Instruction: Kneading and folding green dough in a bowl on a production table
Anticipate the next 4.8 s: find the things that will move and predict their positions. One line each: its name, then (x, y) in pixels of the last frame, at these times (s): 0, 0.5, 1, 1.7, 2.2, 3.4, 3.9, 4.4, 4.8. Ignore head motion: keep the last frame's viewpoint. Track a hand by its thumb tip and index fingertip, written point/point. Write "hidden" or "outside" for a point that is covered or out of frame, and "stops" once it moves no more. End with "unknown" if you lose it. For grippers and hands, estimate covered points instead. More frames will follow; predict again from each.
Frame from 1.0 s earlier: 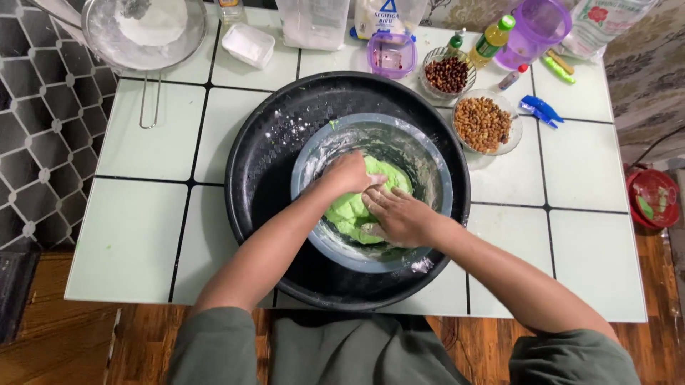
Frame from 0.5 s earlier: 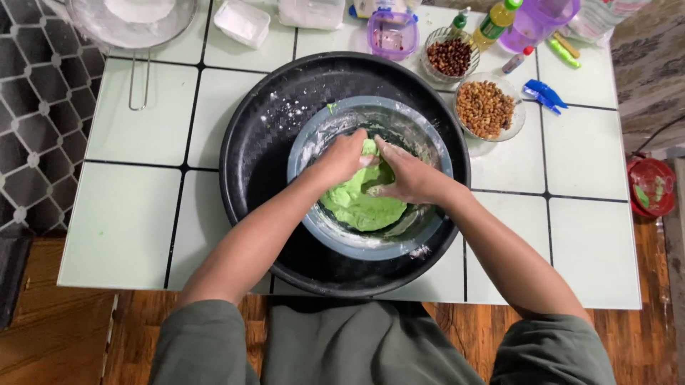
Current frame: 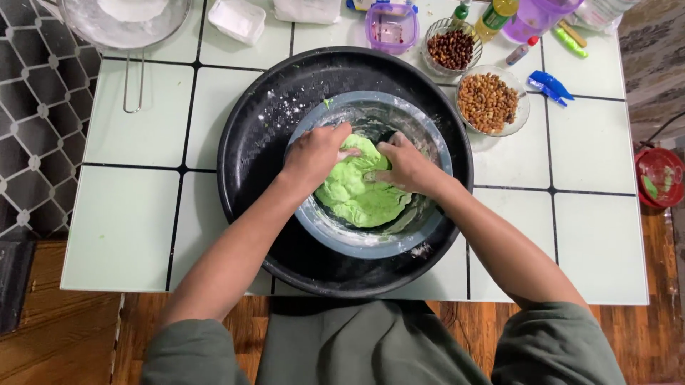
left hand: (360, 154)/(342, 143) (352, 207)/(357, 182) (346, 222)/(349, 193) (348, 200)/(345, 189) (351, 190)/(340, 164) (376, 229)/(365, 214) (357, 194)/(348, 169) (349, 159)/(341, 163) (342, 129)/(340, 123)
right hand: (378, 183)/(381, 159) (394, 218)/(384, 194) (373, 199)/(355, 178) (375, 205)/(370, 186) (375, 213)/(368, 201) (388, 207)/(383, 169) (380, 180)/(376, 158) (389, 151)/(396, 160) (389, 137)/(392, 142)

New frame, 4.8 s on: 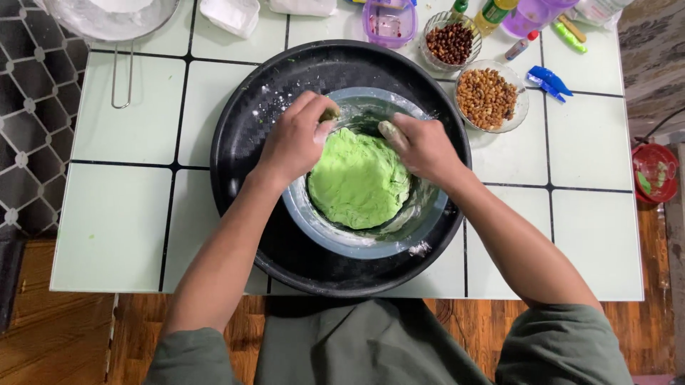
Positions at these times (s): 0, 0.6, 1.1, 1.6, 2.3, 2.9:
left hand: (339, 125)/(338, 119) (341, 142)/(333, 143) (339, 143)/(341, 139) (338, 142)/(342, 137) (341, 142)/(342, 134) (339, 130)/(346, 117)
right hand: (387, 134)/(390, 138) (379, 149)/(391, 162) (384, 148)/(380, 158) (384, 150)/(380, 166) (380, 143)/(379, 158) (370, 136)/(365, 131)

